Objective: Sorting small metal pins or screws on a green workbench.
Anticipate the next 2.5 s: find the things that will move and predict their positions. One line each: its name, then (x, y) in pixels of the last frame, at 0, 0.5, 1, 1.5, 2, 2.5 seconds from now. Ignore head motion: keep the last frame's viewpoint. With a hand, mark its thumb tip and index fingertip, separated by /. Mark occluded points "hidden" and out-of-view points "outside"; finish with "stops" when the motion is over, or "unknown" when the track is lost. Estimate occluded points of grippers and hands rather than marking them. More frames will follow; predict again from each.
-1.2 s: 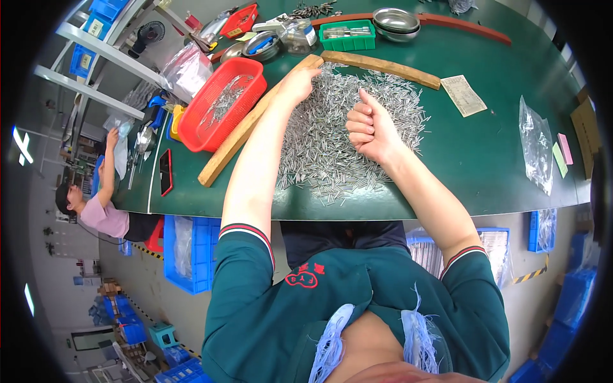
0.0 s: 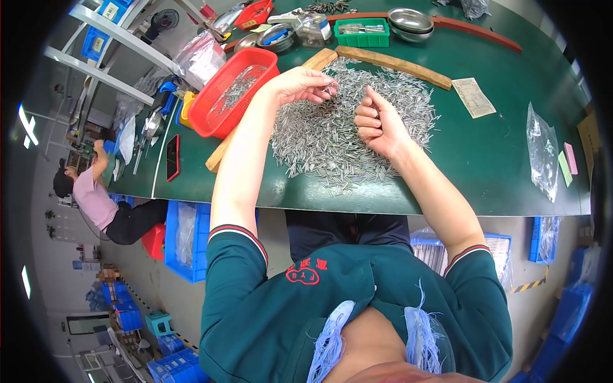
small bunch of metal pins: (331, 92) (336, 97) (346, 100) (348, 102) stops
left hand: (330, 80)/(336, 84) (330, 90)/(339, 87) (335, 94)/(351, 96) (340, 94)/(354, 99) (346, 97)/(359, 106) (344, 94)/(360, 95)
right hand: (370, 87)/(370, 104) (363, 95)/(349, 102) (357, 103)/(351, 106) (365, 100)/(354, 109) (364, 101)/(349, 108) (361, 100)/(355, 107)

